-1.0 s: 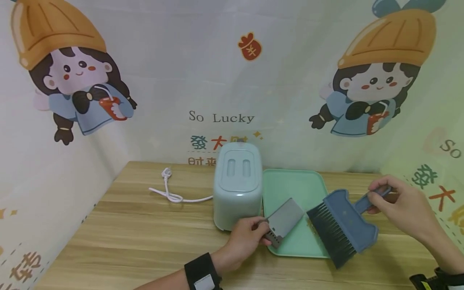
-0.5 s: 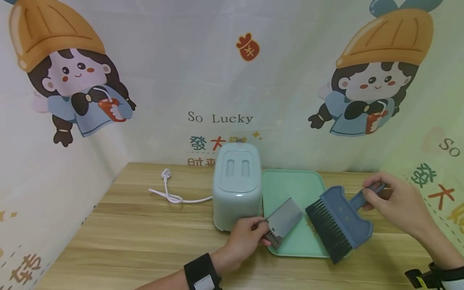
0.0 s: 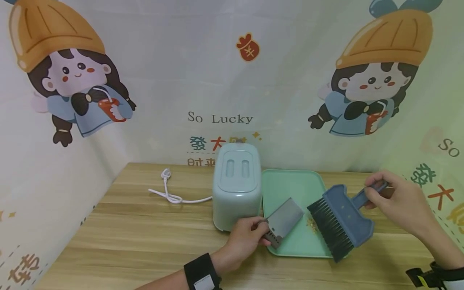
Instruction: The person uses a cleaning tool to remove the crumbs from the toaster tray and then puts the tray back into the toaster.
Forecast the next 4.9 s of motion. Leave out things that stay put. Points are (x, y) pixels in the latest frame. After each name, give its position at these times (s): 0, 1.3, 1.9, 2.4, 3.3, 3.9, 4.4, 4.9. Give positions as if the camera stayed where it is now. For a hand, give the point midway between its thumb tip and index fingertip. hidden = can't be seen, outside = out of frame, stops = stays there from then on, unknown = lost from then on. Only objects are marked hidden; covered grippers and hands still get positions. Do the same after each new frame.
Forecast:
blue hand brush: (344, 218) (316, 203) (306, 201) (331, 183) (323, 186) (325, 188) (322, 190) (316, 207)
metal toaster crumb tray: (283, 222) (279, 223) (274, 226) (283, 221) (282, 221) (283, 221) (283, 221) (279, 224)
right hand: (349, 184) (333, 184) (329, 184) (348, 173) (337, 174) (338, 176) (334, 177) (336, 186)

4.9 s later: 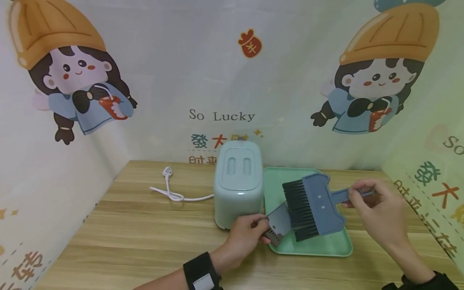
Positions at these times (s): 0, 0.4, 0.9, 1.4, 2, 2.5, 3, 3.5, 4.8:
blue hand brush: (318, 205) (341, 189) (322, 213) (336, 204) (343, 219) (344, 225) (343, 226) (359, 190) (379, 188)
right hand: (339, 185) (356, 173) (339, 186) (354, 177) (355, 186) (352, 188) (352, 189) (382, 170) (383, 191)

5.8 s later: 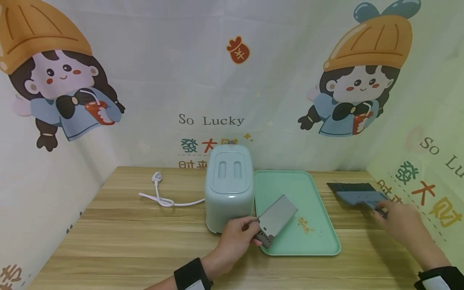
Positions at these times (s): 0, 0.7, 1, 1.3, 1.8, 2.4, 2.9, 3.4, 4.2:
metal toaster crumb tray: (276, 219) (275, 219) (275, 220) (276, 218) (279, 211) (282, 207) (285, 225) (258, 259) (232, 263)
left hand: (253, 217) (253, 217) (253, 217) (253, 217) (259, 213) (258, 216) (224, 167) stops
right hand: (359, 206) (353, 217) (353, 219) (348, 214) (288, 206) (277, 212) (281, 230) (259, 267) (234, 263)

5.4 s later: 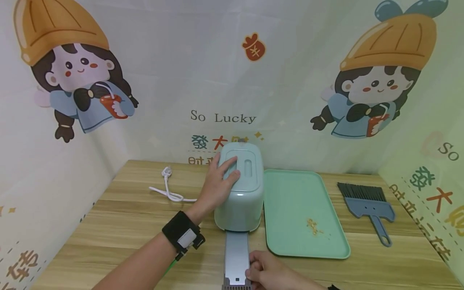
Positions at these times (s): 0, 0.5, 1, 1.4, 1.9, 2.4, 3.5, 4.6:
metal toaster crumb tray: (237, 260) (239, 260) (236, 250) (236, 245) (236, 242) (236, 238) stops
right hand: (239, 262) (241, 262) (237, 244) (239, 237) (242, 231) (245, 226) (247, 215) (246, 211)

